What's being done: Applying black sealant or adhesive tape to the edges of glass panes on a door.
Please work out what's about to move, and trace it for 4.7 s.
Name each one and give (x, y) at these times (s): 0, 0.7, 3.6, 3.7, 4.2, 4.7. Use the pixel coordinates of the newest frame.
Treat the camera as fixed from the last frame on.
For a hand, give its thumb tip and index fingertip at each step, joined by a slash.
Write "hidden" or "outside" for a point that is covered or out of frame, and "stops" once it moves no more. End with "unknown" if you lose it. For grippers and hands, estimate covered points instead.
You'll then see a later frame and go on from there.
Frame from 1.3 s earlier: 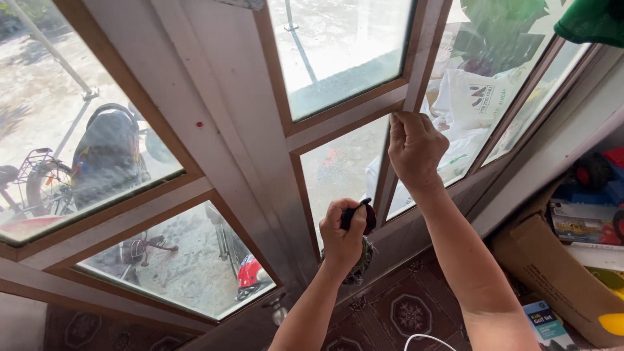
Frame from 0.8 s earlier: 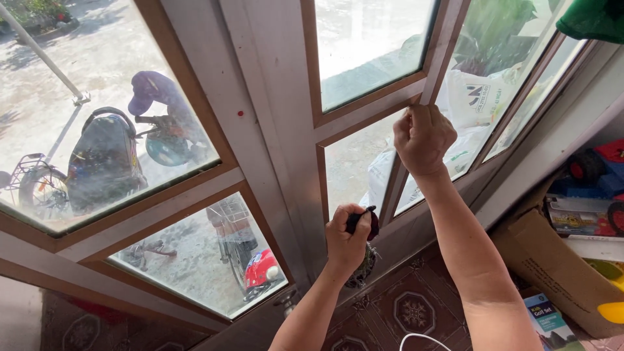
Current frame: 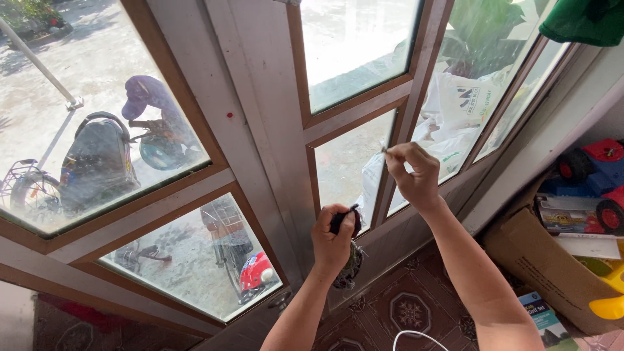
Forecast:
dark rag bunched with a black tool: (349, 240) (357, 242) (362, 265) (365, 267) (382, 198) (402, 154)
left hand: (350, 216)/(349, 215) (352, 220)/(348, 211) (364, 243)/(361, 247) (365, 242)/(366, 244) (386, 174)/(381, 166) (398, 133)/(395, 118)
right hand: (391, 154)/(390, 159) (459, 254)/(464, 253) outside outside (452, 341)/(430, 325) (467, 298)/(451, 288)

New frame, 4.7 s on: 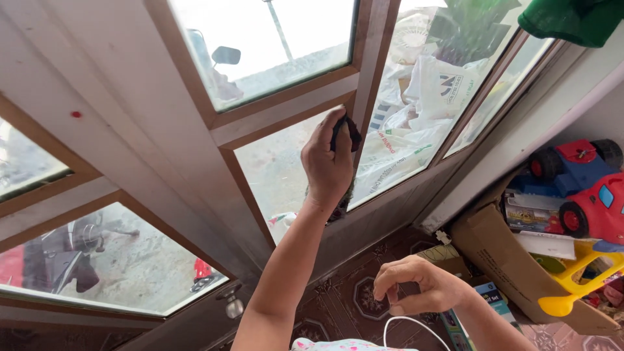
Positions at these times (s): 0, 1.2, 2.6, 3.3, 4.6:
dark rag bunched with a black tool: (345, 151) (365, 244) (386, 198) (384, 200) (394, 199)
left hand: (343, 127)/(340, 110) (375, 247)/(372, 235) (390, 195)/(389, 190) (387, 197)/(386, 192) (396, 198)/(393, 189)
right hand: (393, 310)/(381, 297) (385, 235)/(383, 232) (431, 233)/(431, 235) stops

